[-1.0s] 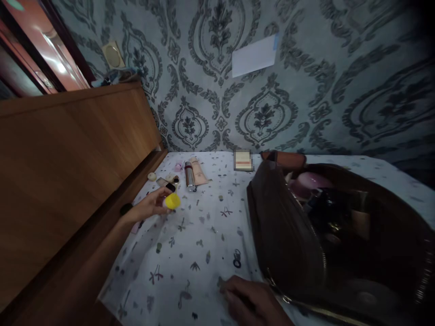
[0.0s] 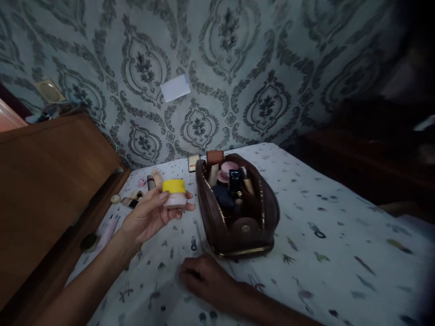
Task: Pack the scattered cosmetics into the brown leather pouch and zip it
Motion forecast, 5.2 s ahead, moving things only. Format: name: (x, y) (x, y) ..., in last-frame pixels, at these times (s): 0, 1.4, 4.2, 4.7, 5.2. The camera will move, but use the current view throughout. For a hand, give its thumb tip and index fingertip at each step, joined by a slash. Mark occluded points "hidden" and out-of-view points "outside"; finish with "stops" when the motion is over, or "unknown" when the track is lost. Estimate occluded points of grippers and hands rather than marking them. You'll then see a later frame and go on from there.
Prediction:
white jar with bright yellow lid: (174, 193) (251, 223) (247, 218) stops
small pale yellow round jar: (134, 195) (134, 195) (133, 194) (126, 185) (145, 198)
left hand: (171, 190)/(178, 186) (237, 215)/(249, 218) (133, 194)/(131, 191) (129, 183)/(131, 182) (142, 199)/(152, 193)
right hand: (186, 278)/(182, 289) (179, 286)/(185, 291) unknown

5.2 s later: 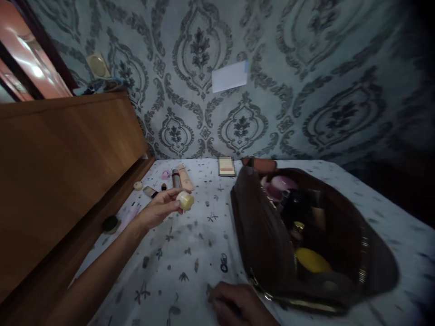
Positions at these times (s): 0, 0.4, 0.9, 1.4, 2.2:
small pale yellow round jar: (185, 200) (224, 212) (252, 236) (364, 245) (312, 208)
left hand: (183, 201)/(189, 195) (220, 220)/(225, 201) (244, 246)/(251, 221) (313, 240)/(326, 215) (293, 211)/(299, 207)

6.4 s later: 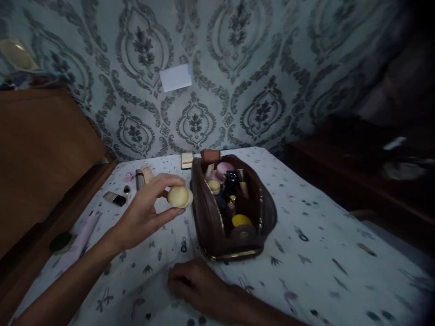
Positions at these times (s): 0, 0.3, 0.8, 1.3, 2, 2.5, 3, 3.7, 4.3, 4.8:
small pale yellow round jar: (179, 197) (219, 195) (234, 204) (241, 213) hidden hidden (242, 216) stops
left hand: (181, 206)/(185, 187) (228, 206)/(233, 186) (238, 210)/(244, 202) (237, 212)/(242, 213) (239, 213)/(241, 215) (237, 211)/(238, 213) (232, 210)/(238, 210) (141, 227)/(149, 223) (81, 244)/(83, 233) (81, 243)/(84, 233)
right hand: (176, 288)/(171, 298) (176, 289)/(168, 288) (174, 288)/(167, 283) (172, 288)/(167, 283) (172, 288)/(167, 281) (174, 290)/(168, 284) (177, 288)/(170, 288) (170, 277)/(174, 288) (126, 255)/(131, 263) (114, 204)/(113, 199)

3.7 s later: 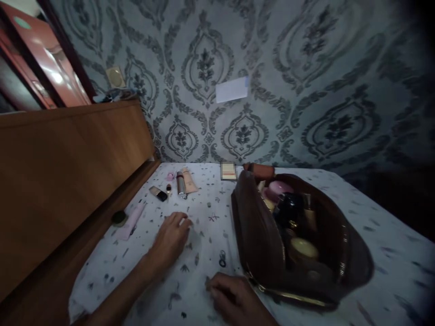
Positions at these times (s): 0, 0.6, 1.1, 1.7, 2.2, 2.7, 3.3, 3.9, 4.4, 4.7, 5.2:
beige foundation bottle: (155, 191) (155, 191) (153, 191) (154, 199) (155, 227) (174, 239) (245, 295) (345, 306) (313, 236) hidden hidden
black square foundation cap: (162, 196) (162, 196) (162, 199) (160, 204) (165, 226) (190, 235) (263, 287) outside (336, 229) (301, 229) (306, 222)
left hand: (183, 227)/(191, 226) (131, 226)/(133, 217) (131, 225)/(133, 217) (131, 225)/(132, 219) (149, 228)/(153, 218) (174, 245)/(178, 240) (251, 235)/(275, 222) (255, 227)/(276, 219) (250, 231)/(276, 219) (254, 231)/(282, 215) (251, 232)/(279, 219)
right hand: (210, 290)/(213, 303) (168, 249)/(171, 259) (157, 199)/(157, 194) (155, 203)/(158, 200) (160, 222)/(158, 222) (178, 243)/(183, 226) (255, 294)/(253, 273) outside/(414, 303) (326, 232)/(321, 223) (303, 235)/(307, 236) (303, 227)/(305, 221)

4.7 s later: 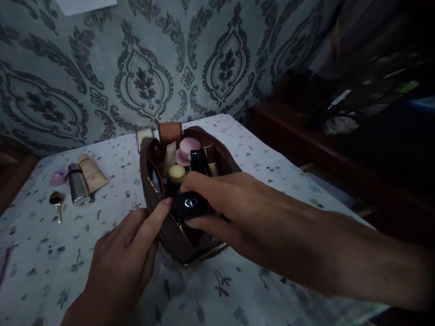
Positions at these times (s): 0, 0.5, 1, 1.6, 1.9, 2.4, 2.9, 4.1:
beige foundation bottle: hidden hidden hidden (213, 209) hidden hidden outside outside
black square foundation cap: (191, 206) (198, 189) (249, 159) (345, 227) hidden hidden outside outside
left hand: (150, 228)/(170, 196) (150, 228)/(171, 199) (197, 201)/(197, 196) (201, 194)/(202, 197) unknown
right hand: (191, 216)/(192, 221) (193, 200)/(193, 192) (235, 165)/(237, 148) unknown

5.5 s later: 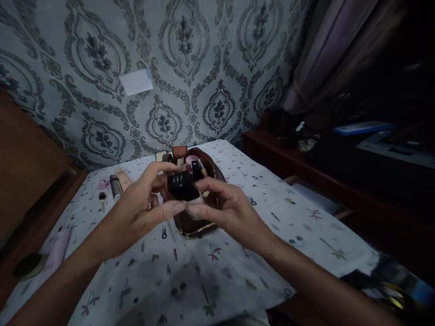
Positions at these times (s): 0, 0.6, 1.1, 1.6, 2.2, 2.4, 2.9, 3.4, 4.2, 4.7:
beige foundation bottle: (192, 208) (187, 191) (188, 174) hidden hidden hidden hidden hidden hidden hidden
black square foundation cap: (182, 187) (200, 171) (202, 155) (191, 183) (193, 195) (194, 196) (193, 197) (194, 192) stops
left hand: (183, 199)/(181, 172) (188, 203)/(193, 193) (177, 192)/(180, 177) (176, 198)/(183, 186) (177, 198)/(185, 186) (176, 198)/(185, 185) (177, 197)/(185, 186) (176, 199)/(184, 186) (118, 222)/(125, 215) (106, 208)/(101, 209)
right hand: (186, 204)/(187, 196) (185, 186)/(185, 175) (188, 171)/(183, 159) (191, 188)/(188, 187) (197, 198)/(190, 198) (197, 198)/(191, 196) (196, 201)/(192, 194) (200, 193)/(193, 189) unknown

